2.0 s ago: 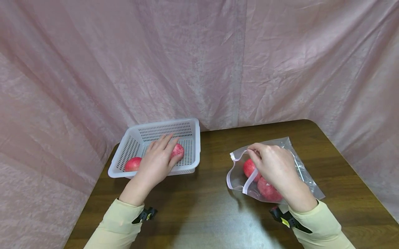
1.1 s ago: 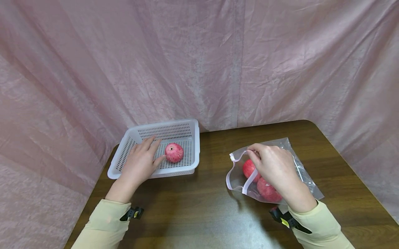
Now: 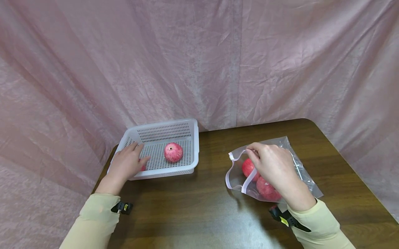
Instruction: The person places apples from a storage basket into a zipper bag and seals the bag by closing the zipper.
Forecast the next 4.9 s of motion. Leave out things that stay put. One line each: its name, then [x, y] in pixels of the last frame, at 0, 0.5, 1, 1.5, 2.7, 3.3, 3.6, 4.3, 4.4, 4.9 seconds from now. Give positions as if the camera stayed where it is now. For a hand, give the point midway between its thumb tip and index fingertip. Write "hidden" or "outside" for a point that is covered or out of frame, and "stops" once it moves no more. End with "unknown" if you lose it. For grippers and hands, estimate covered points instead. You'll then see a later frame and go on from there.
red apple: [142, 167] [142, 167] [142, 167] [139, 165] [140, 165] [140, 165] [140, 164] [142, 153] [143, 151] [151, 143]
left hand: [144, 151] [141, 155] [139, 159] [138, 162] [139, 165] [140, 163] [141, 164] [143, 151] [144, 149] [152, 140]

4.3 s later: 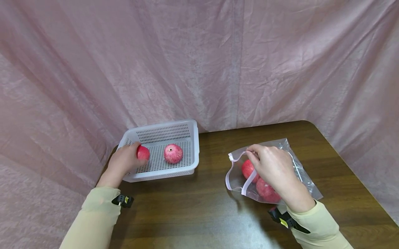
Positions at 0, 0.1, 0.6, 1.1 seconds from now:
red apple: [142, 154] [143, 151] [152, 143] [163, 140]
left hand: [142, 152] [144, 150] [152, 141] [163, 139]

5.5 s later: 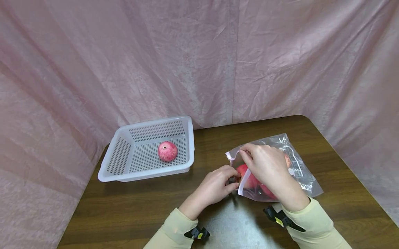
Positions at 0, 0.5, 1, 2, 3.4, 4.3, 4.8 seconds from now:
red apple: [247, 177] [255, 184] [262, 188] stops
left hand: [237, 180] [244, 185] [239, 195] [232, 181] [208, 160] [180, 150] [173, 146]

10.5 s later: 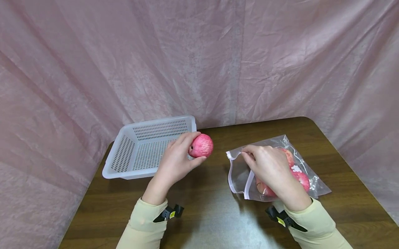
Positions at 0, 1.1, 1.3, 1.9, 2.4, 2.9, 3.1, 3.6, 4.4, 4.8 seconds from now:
streaked pink-red apple: [201, 146] [232, 173] [237, 176] [241, 174] [244, 172] [246, 168] [246, 166] [248, 170] [248, 175] [248, 175]
left hand: [201, 146] [230, 173] [235, 176] [239, 176] [240, 179] [241, 176] [242, 176] [238, 181] [231, 168] [227, 153]

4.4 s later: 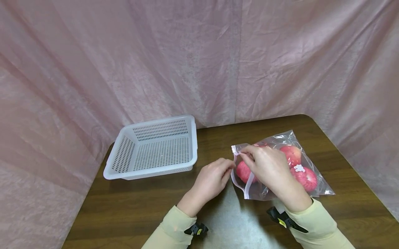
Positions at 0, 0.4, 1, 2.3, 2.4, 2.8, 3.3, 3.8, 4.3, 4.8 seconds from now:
streaked pink-red apple: [246, 172] [246, 172] [246, 172] [256, 180] [257, 179] [260, 172] [259, 160] [251, 154] [240, 146] [238, 149]
clear zipper bag: [280, 167] [280, 168] [280, 170] [274, 168] [273, 166] [270, 161] [267, 155] [260, 151] [247, 144] [248, 146]
left hand: [231, 167] [227, 152] [231, 154] [227, 155] [227, 155] [225, 156] [229, 158] [225, 157] [214, 153] [213, 152]
right hand: [240, 153] [240, 157] [238, 166] [258, 198] [262, 195] [283, 180] [300, 159] [292, 144] [278, 129] [285, 141]

